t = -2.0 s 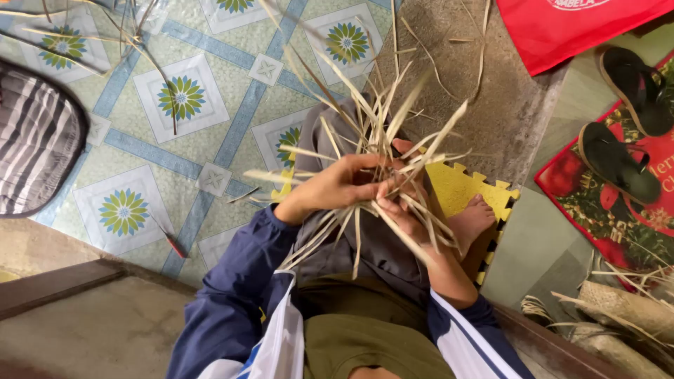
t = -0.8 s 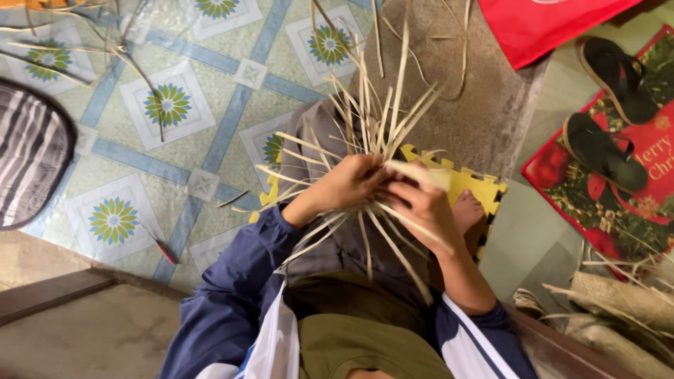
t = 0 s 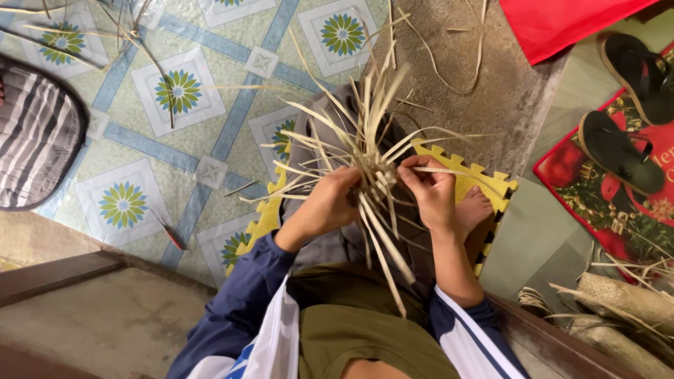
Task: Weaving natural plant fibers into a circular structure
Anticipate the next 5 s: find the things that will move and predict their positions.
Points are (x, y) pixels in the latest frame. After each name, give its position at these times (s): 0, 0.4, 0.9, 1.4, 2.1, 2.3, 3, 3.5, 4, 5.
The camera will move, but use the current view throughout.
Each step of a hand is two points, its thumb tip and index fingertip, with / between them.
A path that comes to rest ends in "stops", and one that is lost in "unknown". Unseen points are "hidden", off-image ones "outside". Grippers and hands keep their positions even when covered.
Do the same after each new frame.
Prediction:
left hand: (370, 215)/(363, 192) (387, 177)/(387, 175) (401, 190)/(371, 179) (388, 154)/(379, 167) (387, 168)/(389, 151) (392, 169)/(388, 160) (390, 194)/(391, 168) (390, 192)/(394, 169) (381, 201)/(382, 175) (379, 189)/(383, 169)
right hand: (398, 170)/(402, 167) (408, 175)/(414, 171) (401, 183)/(406, 181) (490, 191)/(503, 182) (383, 183)/(393, 170) (380, 185)/(392, 167) (389, 185)/(404, 176) (384, 192)/(389, 175) (396, 174)/(403, 170) (376, 179)/(391, 152)

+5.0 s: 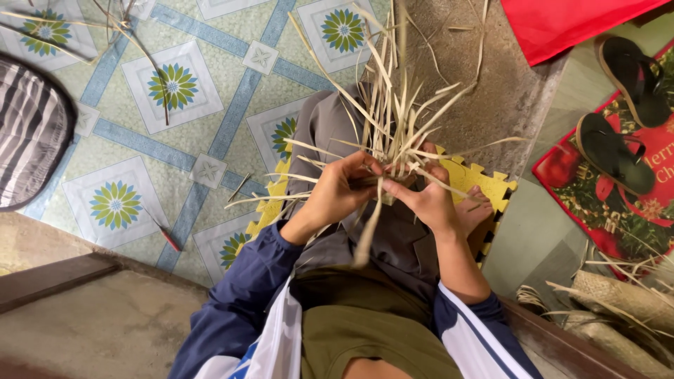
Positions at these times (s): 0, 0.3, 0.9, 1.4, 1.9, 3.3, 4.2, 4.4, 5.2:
partly woven straw basket with loose strands: (393, 175) (394, 176) (393, 182) (401, 196) (404, 185) (383, 177) (379, 179) stops
left hand: (387, 192)/(391, 171) (384, 186)/(383, 179) (389, 180)/(388, 172) (405, 212)/(418, 194) (390, 192)/(395, 176) (389, 143)/(382, 169) (390, 155)/(386, 177) (399, 155)/(395, 174) (384, 217)/(373, 176)
right hand: (383, 181)/(399, 154) (383, 187)/(394, 154) (381, 205)/(391, 165) (373, 212)/(381, 185) (386, 200)/(403, 175) (464, 212)/(482, 209) (465, 225)/(475, 222) (484, 185)/(520, 164) (369, 171)/(380, 177)

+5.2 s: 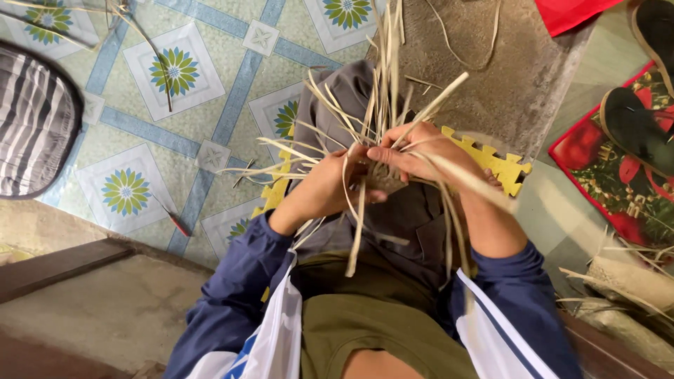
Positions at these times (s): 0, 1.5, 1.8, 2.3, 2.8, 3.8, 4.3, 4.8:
partly woven straw basket with loose strands: (380, 168) (381, 169) (385, 174) (390, 171) (396, 171) stops
left hand: (385, 202)/(373, 160) (391, 192)/(385, 171) (390, 201)/(387, 184) (406, 200)/(403, 182) (400, 203)/(395, 182) (405, 198)/(400, 167) (390, 184)/(392, 171) (388, 173)/(384, 165)
right hand: (370, 154)/(383, 160) (388, 183)/(396, 175) (388, 191)/(403, 172) (399, 181)/(407, 174) (410, 170)/(414, 171) (392, 180)/(401, 175) (399, 176)/(406, 174) (387, 184)/(393, 173)

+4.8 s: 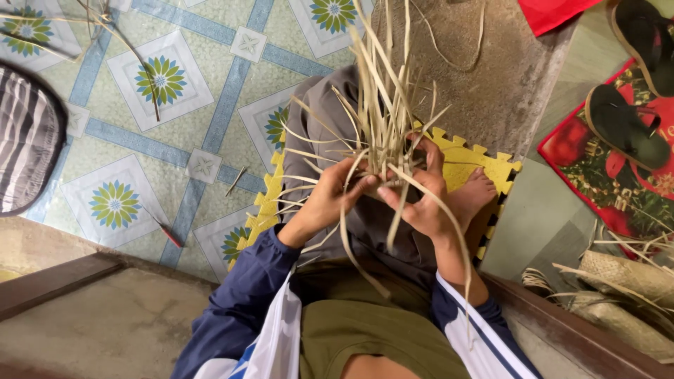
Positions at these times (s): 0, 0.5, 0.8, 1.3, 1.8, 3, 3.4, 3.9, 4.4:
partly woven straw basket with loose strands: (388, 177) (394, 179) (394, 180) (397, 185) (384, 179) (381, 171) (381, 167) (371, 162) (380, 175)
left hand: (380, 178)/(377, 170) (381, 202)/(390, 173) (393, 188)/(401, 171) (397, 200)/(406, 180) (383, 143)/(382, 161) (397, 162)/(398, 149) (375, 205)/(366, 176) (378, 167)/(377, 166) (388, 150)/(374, 179)
right hand: (379, 189)/(385, 178) (390, 191)/(390, 189) (388, 201)/(387, 170) (368, 213)/(377, 184) (402, 219)/(388, 221) (385, 186)/(390, 182) (449, 155)/(431, 182) (455, 175)/(447, 198) (424, 194)/(428, 180)

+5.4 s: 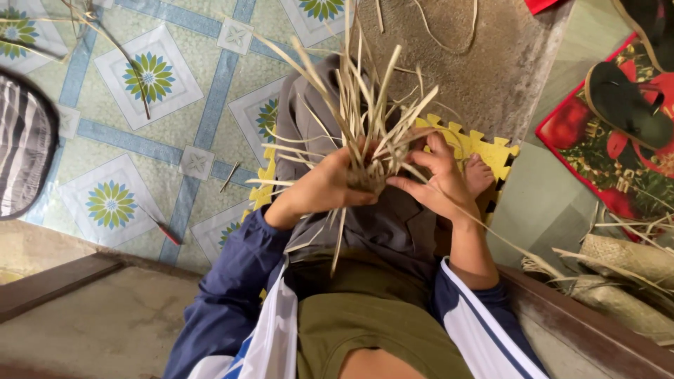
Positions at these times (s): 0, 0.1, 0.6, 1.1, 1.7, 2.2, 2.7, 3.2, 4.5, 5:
partly woven straw basket with loose strands: (372, 171) (368, 170) (369, 168) (370, 167) (373, 161) (381, 151) (383, 149) (380, 165) (371, 160) (362, 148)
left hand: (379, 204)/(387, 153) (374, 203)/(372, 163) (379, 192)/(384, 168) (381, 192)/(379, 160) (379, 188)/(364, 174) (370, 180)/(372, 165) (367, 174)/(375, 165) (360, 188)/(374, 158) (367, 191)/(378, 167) (366, 184)/(382, 180)
right hand: (383, 179)/(397, 164) (388, 177)/(397, 166) (383, 177)/(391, 167) (376, 176)/(395, 137) (372, 181)/(400, 114) (371, 180)/(417, 119) (376, 174)/(410, 117) (373, 173)/(401, 116) (396, 181)/(387, 181) (389, 186)/(379, 174)

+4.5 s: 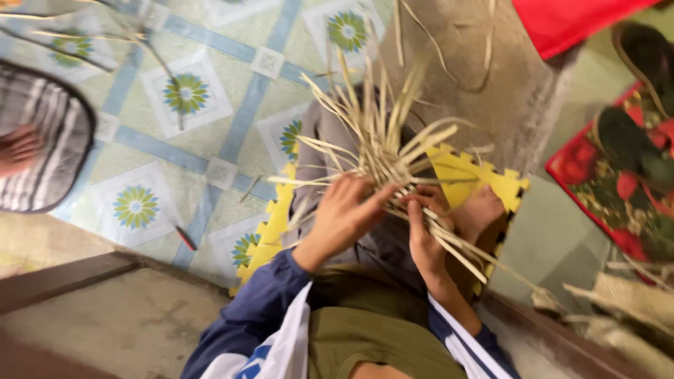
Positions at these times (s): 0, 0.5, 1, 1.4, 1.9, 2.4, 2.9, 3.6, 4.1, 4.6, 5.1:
partly woven straw basket with loose strands: (390, 179) (383, 167) (385, 172) (382, 172) (384, 154) (383, 168) (381, 168) (375, 166) (382, 160) (385, 155) (383, 161)
left hand: (384, 208)/(396, 186) (383, 202)/(399, 199) (385, 197)/(393, 200) (374, 203)/(391, 206) (387, 172)/(394, 175) (381, 183)/(403, 156) (357, 177)/(394, 146) (375, 191)/(358, 111) (389, 188)/(378, 159) (383, 168)/(378, 161) (383, 169)/(375, 177)
right hand: (412, 200)/(403, 200) (405, 204)/(398, 192) (399, 190)/(393, 188) (469, 186)/(491, 203) (524, 171)/(547, 163) (361, 223)/(358, 217) (464, 216)/(465, 206) (390, 170)/(392, 167) (394, 165)/(389, 160) (501, 163)/(539, 154) (401, 178)/(392, 154)

